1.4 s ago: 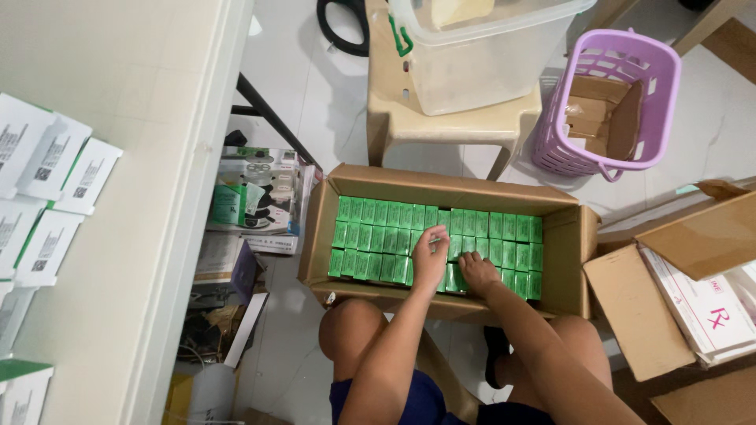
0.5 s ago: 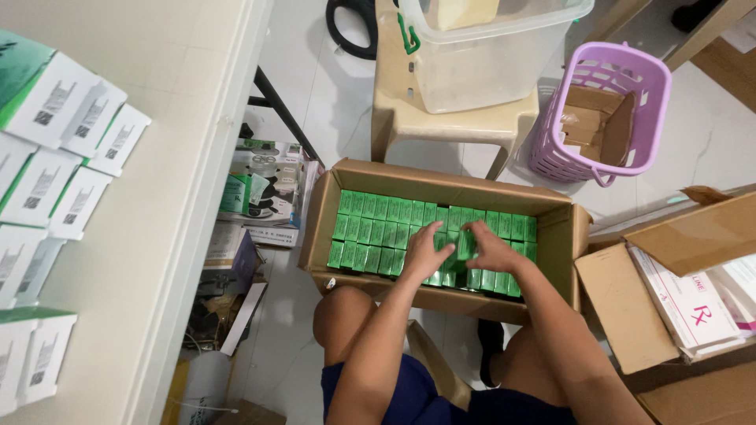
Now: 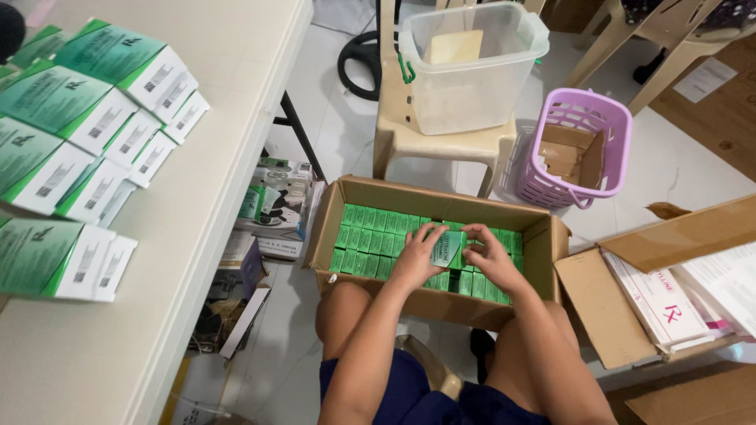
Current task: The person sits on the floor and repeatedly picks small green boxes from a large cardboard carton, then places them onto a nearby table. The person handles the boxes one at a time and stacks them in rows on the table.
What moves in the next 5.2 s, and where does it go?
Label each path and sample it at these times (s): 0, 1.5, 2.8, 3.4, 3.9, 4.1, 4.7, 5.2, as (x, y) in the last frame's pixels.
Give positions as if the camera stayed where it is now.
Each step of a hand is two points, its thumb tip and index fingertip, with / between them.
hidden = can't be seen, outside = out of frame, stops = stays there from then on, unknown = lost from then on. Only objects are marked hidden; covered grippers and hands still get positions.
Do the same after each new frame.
small green medicine box: (445, 248) (430, 250) (444, 253) (305, 201) (155, 201) (149, 205) (128, 211) (130, 231)
left hand: (444, 272)/(446, 228) (426, 275)/(422, 230) (456, 275)/(433, 234) (335, 235)/(256, 208) (174, 271)/(120, 261) (157, 271)/(111, 265) (108, 281)/(77, 278) (318, 232)/(272, 216)
right hand: (464, 253)/(463, 229) (477, 246)/(476, 248) (458, 249)/(458, 246) (333, 219)/(346, 159) (172, 182)/(173, 162) (175, 223)/(164, 188) (147, 241)/(138, 196) (312, 204)/(305, 182)

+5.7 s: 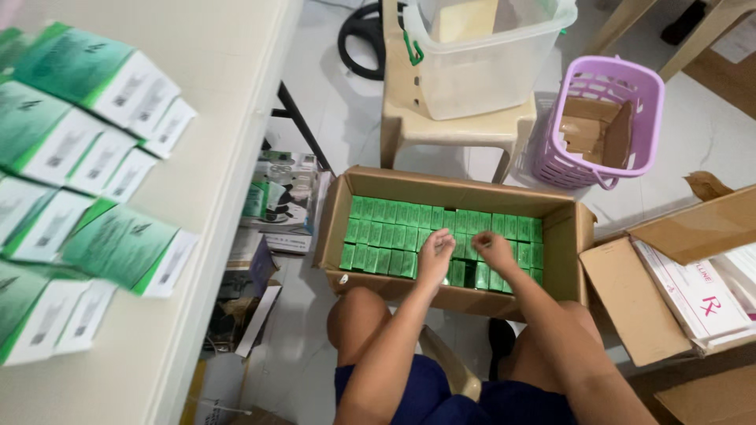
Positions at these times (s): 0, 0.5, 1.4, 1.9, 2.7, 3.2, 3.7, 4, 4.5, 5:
small green medicine box: (456, 275) (462, 279) (472, 272) (476, 258) (466, 272) (470, 272) (445, 264) (444, 263) (466, 265) (469, 265)
left hand: (453, 239)/(448, 230) (469, 232)/(466, 224) (472, 241)/(462, 228) (468, 278)/(468, 232) (457, 289)/(455, 245) (457, 292)/(460, 247) (440, 284)/(437, 238) (439, 283)/(439, 238) (466, 285)/(457, 238) (473, 283)/(461, 239)
right hand: (470, 241)/(473, 238) (454, 276)/(461, 279) (470, 265)/(479, 256) (492, 255)/(489, 235) (509, 265)/(499, 255) (482, 267)/(482, 262) (497, 254)/(497, 253) (495, 255)/(495, 252) (499, 252)/(503, 242) (485, 255)/(485, 249)

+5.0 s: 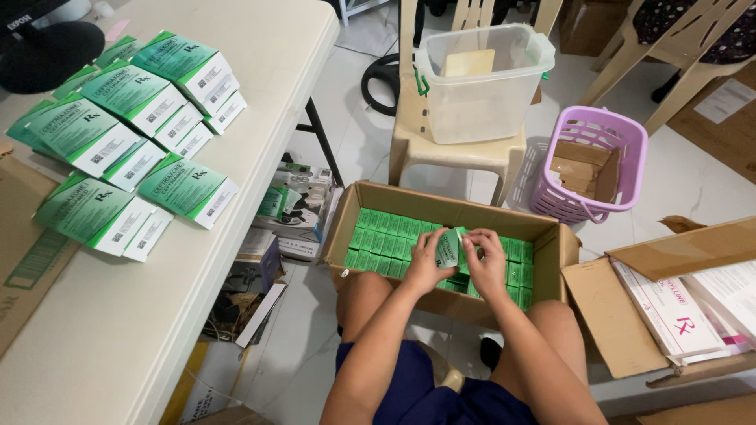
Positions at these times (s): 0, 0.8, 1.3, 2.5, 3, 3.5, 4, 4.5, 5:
small green medicine box: (449, 249) (236, 169) (154, 171) (164, 196) stops
small green medicine box: hidden hidden hidden (444, 283) (444, 289) (446, 277) (447, 261) (442, 265) (447, 269)
left hand: (454, 270)/(445, 229) (302, 223)/(210, 204) (317, 232)/(251, 214) (438, 242)/(433, 231) (438, 242)/(432, 231) (446, 269)/(434, 239) (444, 280)/(447, 241) (436, 289)/(438, 245) (436, 288)/(442, 250)
right hand: (463, 241)/(464, 235) (288, 173)/(288, 137) (206, 173)/(200, 142) (438, 288)/(441, 274) (439, 288)/(446, 273) (460, 274)/(459, 263) (465, 263)/(463, 243) (483, 265)/(478, 255) (459, 276)/(459, 268)

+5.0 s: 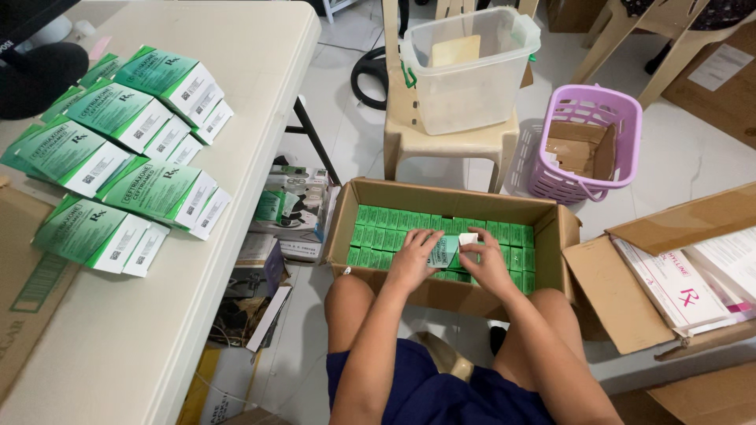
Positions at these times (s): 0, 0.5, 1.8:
small green medicine box: (448, 250) (432, 250) (420, 214)
left hand: (438, 270)/(441, 232) (422, 274)/(426, 231) (440, 229)/(393, 196)
right hand: (460, 256)/(460, 249) (478, 250)/(477, 251) (434, 241)/(442, 209)

